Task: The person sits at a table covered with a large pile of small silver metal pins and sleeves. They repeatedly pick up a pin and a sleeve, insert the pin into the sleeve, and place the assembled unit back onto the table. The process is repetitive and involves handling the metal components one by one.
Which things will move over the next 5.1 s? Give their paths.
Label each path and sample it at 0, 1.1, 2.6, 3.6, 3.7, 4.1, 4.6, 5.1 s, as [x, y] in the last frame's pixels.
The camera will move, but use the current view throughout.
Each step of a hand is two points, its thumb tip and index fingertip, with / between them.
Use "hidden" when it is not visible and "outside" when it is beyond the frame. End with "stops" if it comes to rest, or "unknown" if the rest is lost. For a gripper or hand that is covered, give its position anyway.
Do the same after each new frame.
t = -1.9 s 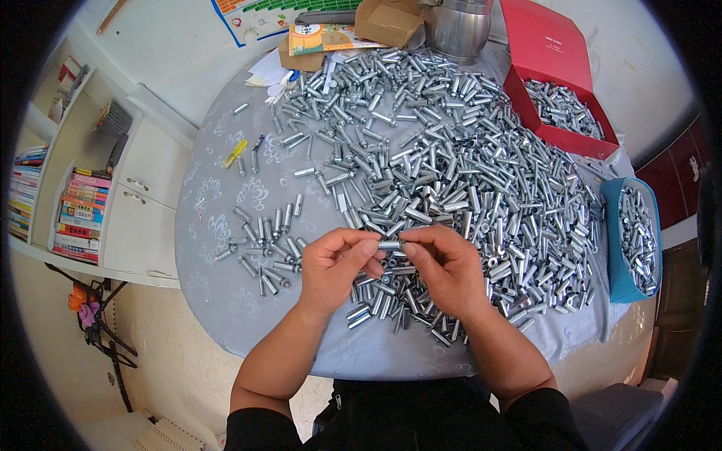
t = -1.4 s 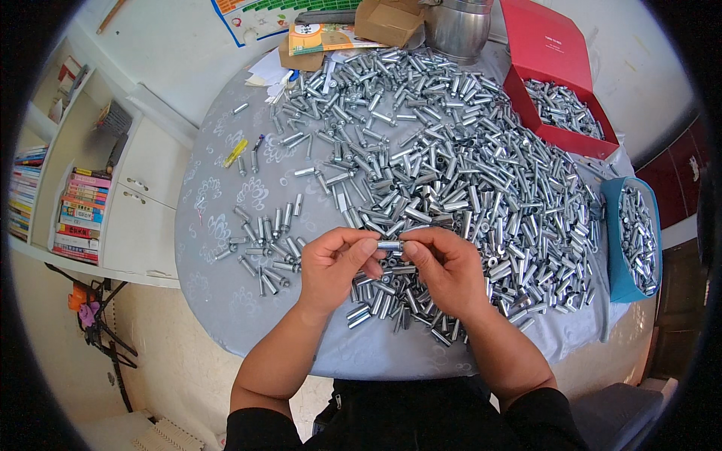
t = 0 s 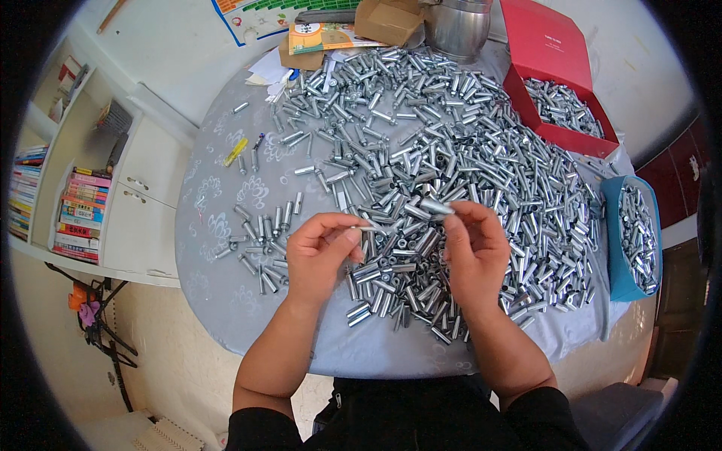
silver metal sleeve with pin: hidden [343, 267] [385, 245] stops
left hand: [352, 231]/[355, 221] [334, 274]/[337, 258] [366, 246]/[373, 238] stops
right hand: [448, 222]/[453, 205] [434, 229]/[433, 216] [403, 255]/[405, 242] [405, 251]/[406, 233] [406, 252]/[407, 236] [402, 255]/[407, 227] [403, 249]/[406, 234] [403, 251]/[405, 235]

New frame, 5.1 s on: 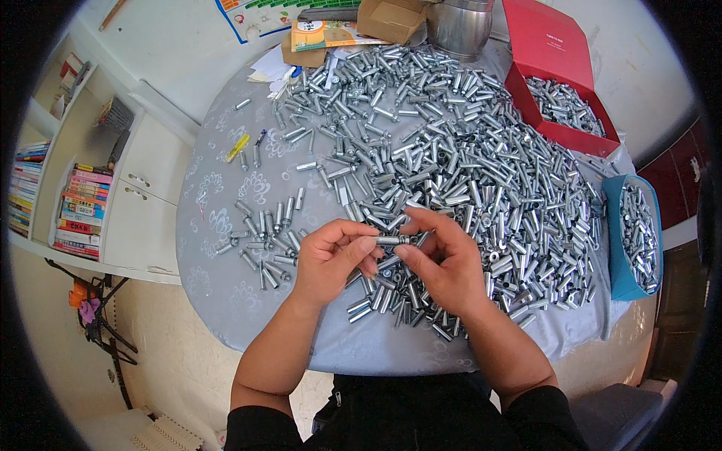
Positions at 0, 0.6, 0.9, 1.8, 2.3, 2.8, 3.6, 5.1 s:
silver metal sleeve with pin: [389, 240] [382, 245] [381, 238] [387, 240] [387, 238] [401, 229] hidden hidden
left hand: [366, 240]/[374, 232] [361, 232]/[363, 251] [366, 236]/[374, 225] [364, 238]/[371, 234] [368, 242]/[375, 225] [357, 230]/[365, 222] [335, 226]/[335, 215] [369, 248]/[369, 227]
right hand: [404, 246]/[407, 231] [408, 254]/[406, 239] [407, 254]/[408, 237] [403, 255]/[405, 231] [407, 248]/[409, 232] [418, 239]/[422, 225] [482, 205]/[489, 187] [412, 241]/[414, 229]

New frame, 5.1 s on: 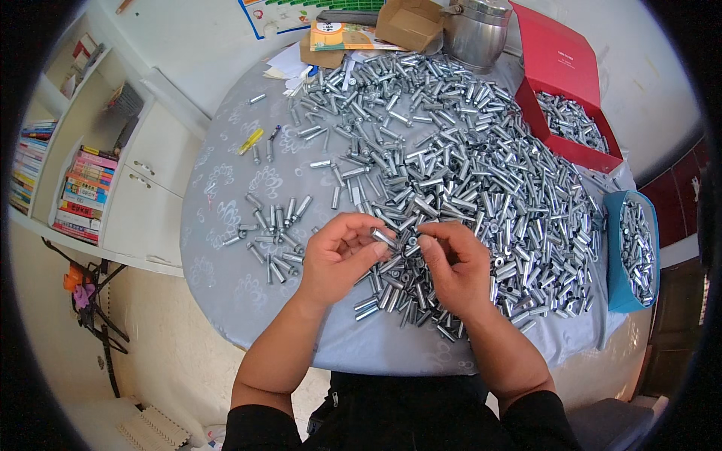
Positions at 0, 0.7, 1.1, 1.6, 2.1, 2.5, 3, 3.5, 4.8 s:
left hand: [380, 247]/[382, 226] [376, 245]/[382, 232] [372, 242]/[379, 229] [373, 241]/[380, 230] [374, 243]/[380, 231] [371, 239]/[377, 230] [371, 240]/[377, 231] [371, 241]/[379, 230] [368, 235]/[374, 226]
right hand: [423, 242]/[425, 231] [417, 247]/[419, 230] [415, 250]/[415, 238] [415, 248]/[417, 232] [413, 251]/[417, 234] [410, 255]/[415, 237] [412, 254]/[414, 235] stops

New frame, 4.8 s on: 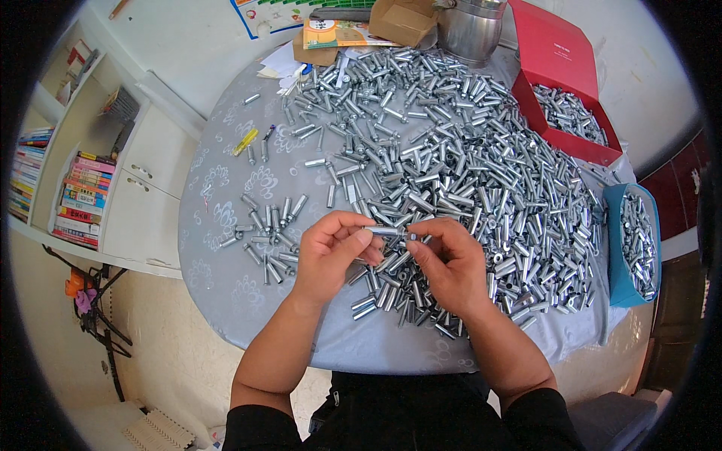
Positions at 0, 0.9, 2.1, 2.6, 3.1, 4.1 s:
silver metal sleeve with pin: [385, 231] [383, 231] [404, 228] hidden hidden hidden
left hand: [364, 233]/[370, 224] [368, 235]/[373, 225] [356, 223]/[363, 217] [330, 217]/[321, 199] [307, 215]/[294, 195] [362, 234]/[364, 214]
right hand: [412, 247]/[416, 226] [412, 249]/[416, 229] [416, 243]/[420, 229] [438, 230]/[435, 214] [430, 231]/[428, 220] [411, 248]/[410, 234]

